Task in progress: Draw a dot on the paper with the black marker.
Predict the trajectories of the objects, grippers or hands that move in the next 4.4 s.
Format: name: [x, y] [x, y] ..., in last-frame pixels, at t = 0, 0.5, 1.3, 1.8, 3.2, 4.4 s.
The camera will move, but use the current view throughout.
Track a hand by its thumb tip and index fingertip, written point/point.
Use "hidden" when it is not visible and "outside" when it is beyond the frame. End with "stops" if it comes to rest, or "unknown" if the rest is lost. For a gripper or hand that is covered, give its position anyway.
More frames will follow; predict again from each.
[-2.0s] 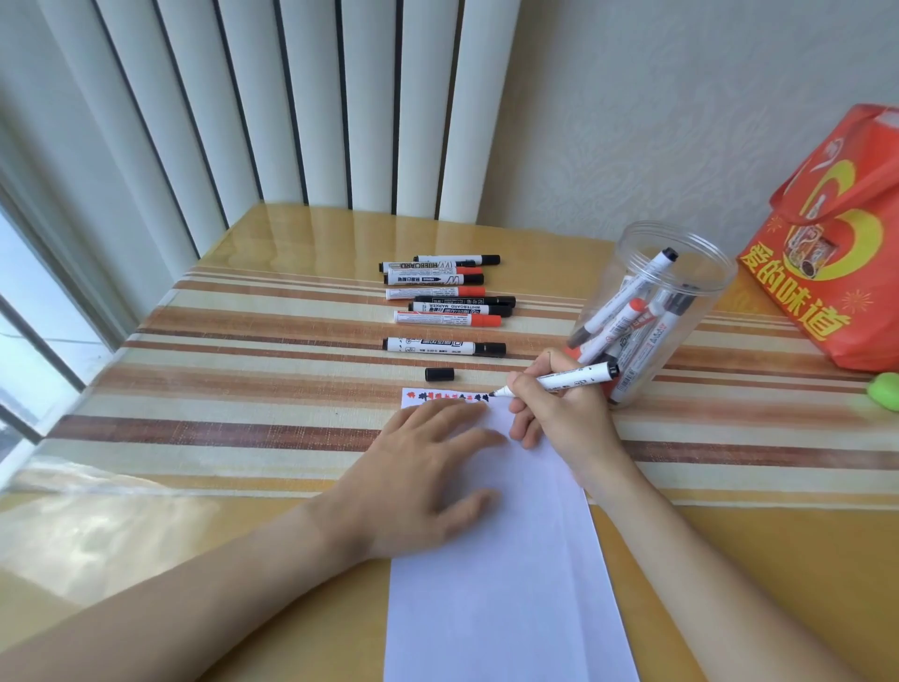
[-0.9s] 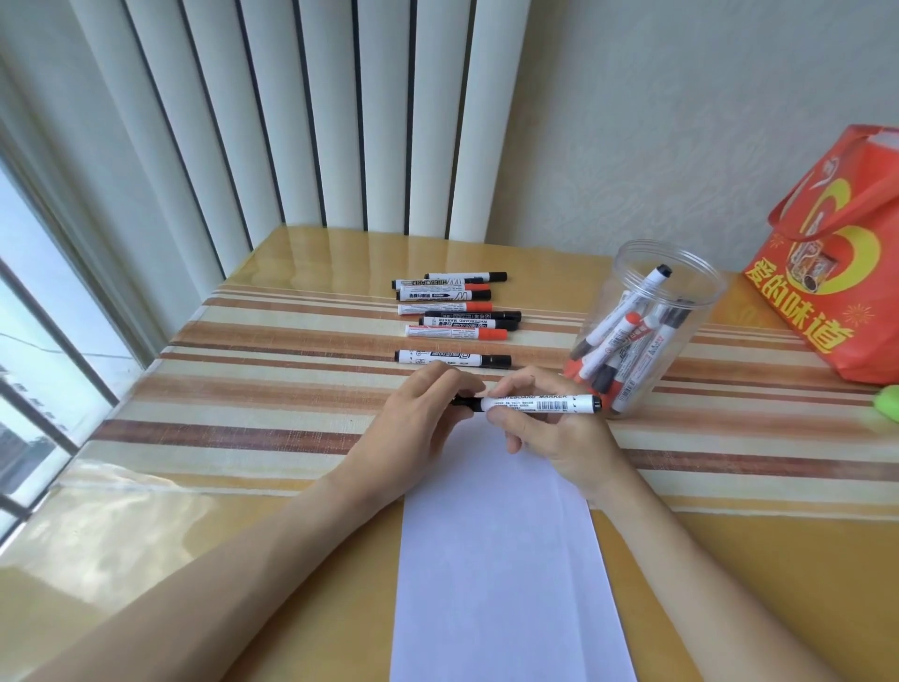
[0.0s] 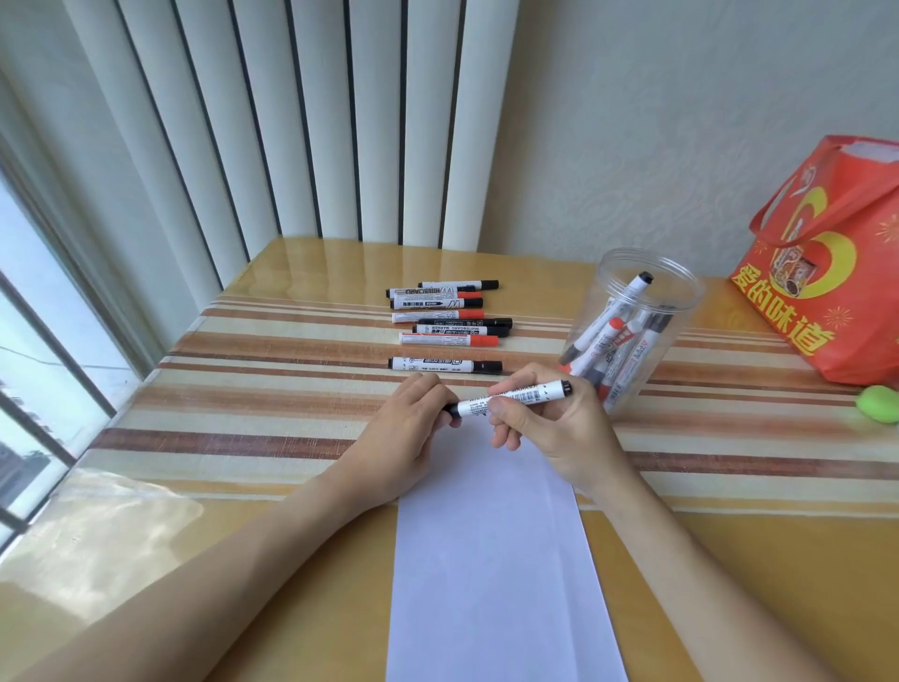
white marker with black ends: [513, 399] [737, 195] hidden hidden hidden hidden
black marker cap: [451, 411] [649, 226] hidden hidden hidden hidden
white marker with black ends: [442, 366] [442, 366] [440, 364] [526, 342] hidden [508, 392]
black marker cap: [487, 367] [487, 367] [491, 384] [493, 395] [468, 424] [425, 384]
left hand: [444, 403]/[450, 419] [484, 488]/[503, 477] [495, 515]/[535, 469] [488, 477]/[506, 452] [445, 417]/[446, 435] [411, 403]/[422, 383]
right hand: [491, 399]/[497, 399] [725, 187]/[784, 157] [477, 348]/[465, 342] [502, 369]/[511, 371] [469, 422]/[493, 433] [518, 401]/[496, 382]

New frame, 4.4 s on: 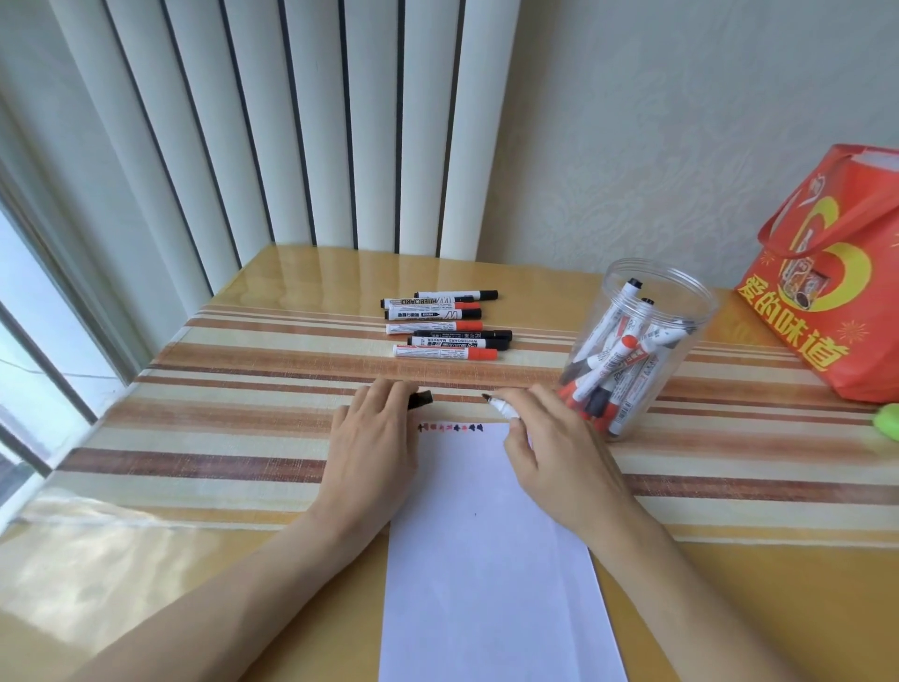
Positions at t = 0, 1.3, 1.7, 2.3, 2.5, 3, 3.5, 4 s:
white marker with black ends: [508, 411] [563, 413] [555, 406] [555, 408] stops
black marker cap: [420, 399] [423, 380] stops
left hand: [405, 421]/[416, 398] [497, 542]/[531, 485] stops
right hand: [518, 420]/[496, 399] [516, 405]/[530, 407] [510, 409]/[525, 414] stops

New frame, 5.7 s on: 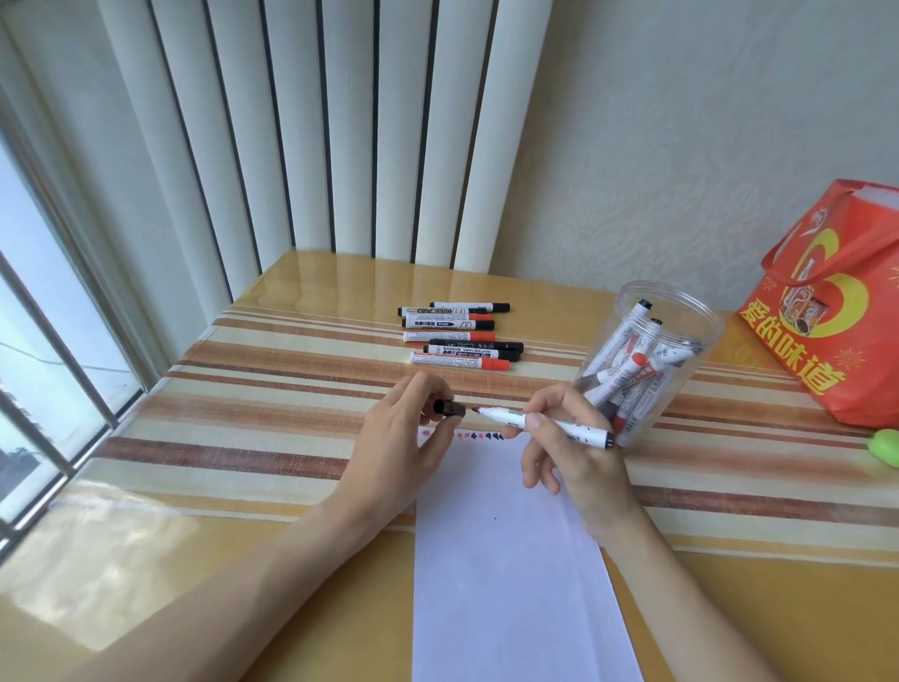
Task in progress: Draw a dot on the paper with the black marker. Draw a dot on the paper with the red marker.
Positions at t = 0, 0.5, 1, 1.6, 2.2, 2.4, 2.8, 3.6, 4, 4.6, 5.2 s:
white marker with black ends: [545, 425] [535, 435] [529, 439] [516, 433] [517, 438] [516, 441] [512, 445] [572, 355] [738, 237] [614, 371] [614, 371]
black marker cap: [449, 408] [443, 422] [447, 425] [449, 422] [462, 431] [462, 432] [468, 439] [514, 381] [659, 280] hidden hidden
left hand: [452, 416]/[447, 404] [445, 434]/[450, 418] [446, 436]/[448, 416] [463, 429]/[456, 418] [467, 431]/[448, 437] [469, 430]/[448, 438] [472, 433]/[449, 442] [489, 516]/[509, 495] stops
right hand: [529, 417]/[531, 416] [523, 425]/[521, 427] [512, 430]/[516, 434] [499, 439]/[504, 428] [498, 439]/[505, 429] [493, 438]/[500, 432] [493, 436]/[492, 454] [601, 344]/[611, 315] [778, 215]/[797, 179] [669, 274]/[658, 274] [484, 371]/[486, 359]

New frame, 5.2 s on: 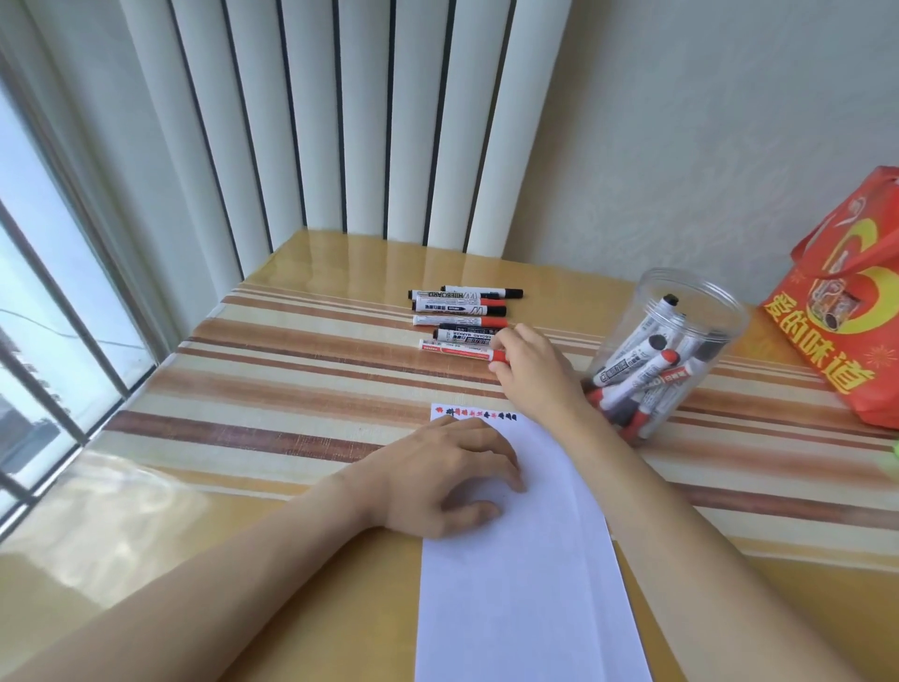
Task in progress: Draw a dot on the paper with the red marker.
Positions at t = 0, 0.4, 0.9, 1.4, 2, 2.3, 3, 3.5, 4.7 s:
white marker with red tip: [466, 352] [555, 356] [531, 428] [510, 441] [574, 406] [546, 404] [583, 401] stops
red marker cap: [499, 356] [502, 389] [480, 423] [487, 434] [448, 383] [445, 375] [437, 378] stops
left hand: [492, 503]/[518, 482] [477, 419]/[472, 415] [481, 422]/[471, 430] [470, 423]/[466, 437] [445, 387]/[444, 389] [447, 396]/[444, 339] [505, 545]/[548, 478] stops
right hand: [494, 358]/[496, 345] [517, 383]/[523, 381] [540, 423]/[543, 428] [496, 443]/[495, 444] [555, 397]/[575, 426] [546, 406]/[526, 388] [555, 396]/[544, 398] [546, 403]/[555, 406] [543, 406]/[554, 413]

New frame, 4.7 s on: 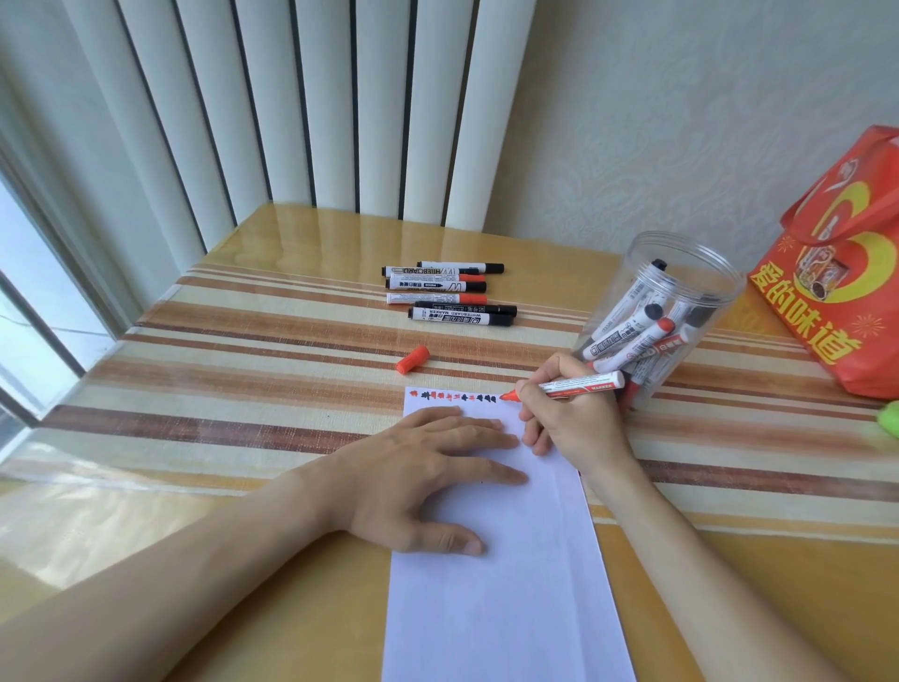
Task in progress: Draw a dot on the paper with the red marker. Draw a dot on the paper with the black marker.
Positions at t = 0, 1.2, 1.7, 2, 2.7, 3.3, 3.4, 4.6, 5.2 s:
white marker with red tip: [566, 387] [562, 387] [563, 386] [569, 387] [537, 396] [516, 402] [510, 400] [536, 360] hidden
red marker cap: [412, 360] [412, 360] [412, 360] [412, 360] [397, 366] [446, 395] [448, 395] [469, 381] hidden
left hand: [485, 540]/[523, 465] [486, 538]/[524, 466] [484, 538]/[522, 466] [484, 525]/[519, 463] [386, 379]/[402, 367] [441, 396]/[454, 384] [443, 393]/[458, 371] [459, 400]/[462, 365] [461, 470]/[476, 471]
right hand: [525, 387]/[536, 393] [521, 385]/[534, 393] [522, 385]/[534, 392] [530, 389]/[540, 397] [499, 394]/[496, 386] [499, 407]/[491, 397] [511, 399]/[488, 388] [554, 343]/[566, 338] [670, 250]/[659, 277]

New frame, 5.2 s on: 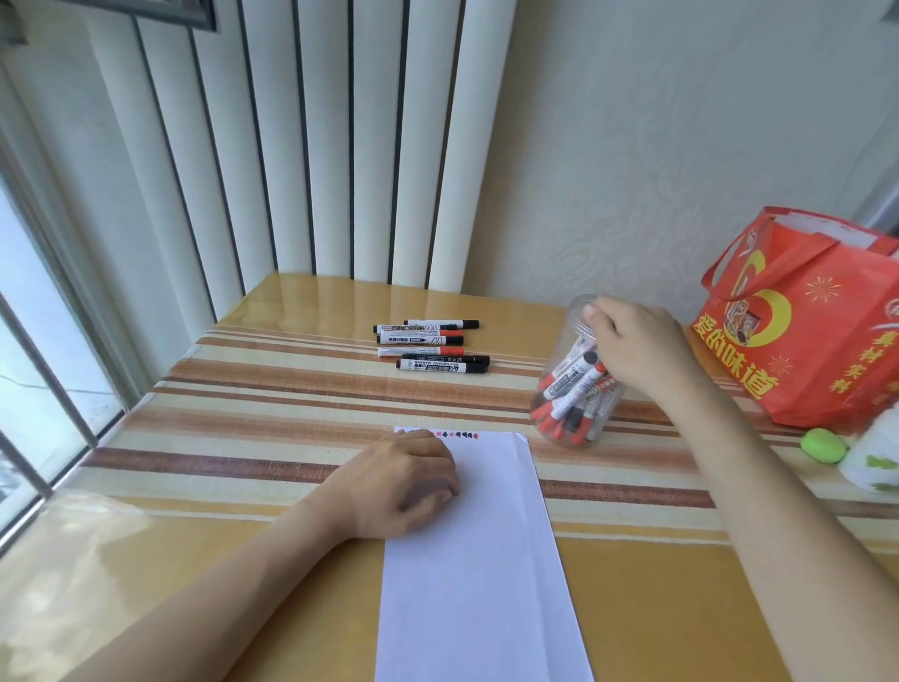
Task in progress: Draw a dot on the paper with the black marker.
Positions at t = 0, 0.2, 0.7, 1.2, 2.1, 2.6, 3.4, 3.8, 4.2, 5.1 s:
white marker with black ends: [440, 366] [440, 366] [439, 366] [460, 363] [465, 453] [508, 437] [489, 415] [490, 414] [476, 435] [537, 416]
black marker cap: [476, 368] [476, 368] hidden hidden [443, 448] [421, 423] [427, 434] [434, 445] [443, 485] [590, 412]
left hand: [441, 493]/[454, 493] [437, 491]/[454, 491] [431, 487]/[454, 488] [427, 461]/[449, 462] [448, 442]/[436, 449] [430, 426]/[428, 419] [437, 437]/[434, 437] [446, 444]/[438, 452] [450, 456]/[436, 473] [457, 553]/[491, 484]
right hand: [597, 309]/[593, 330] [584, 308]/[586, 309] [472, 370]/[456, 358] [470, 384]/[475, 382] [458, 458]/[454, 450] [486, 428]/[488, 444] [510, 404]/[493, 400] [501, 399]/[489, 408] [487, 435]/[478, 404] [495, 415]/[500, 416]

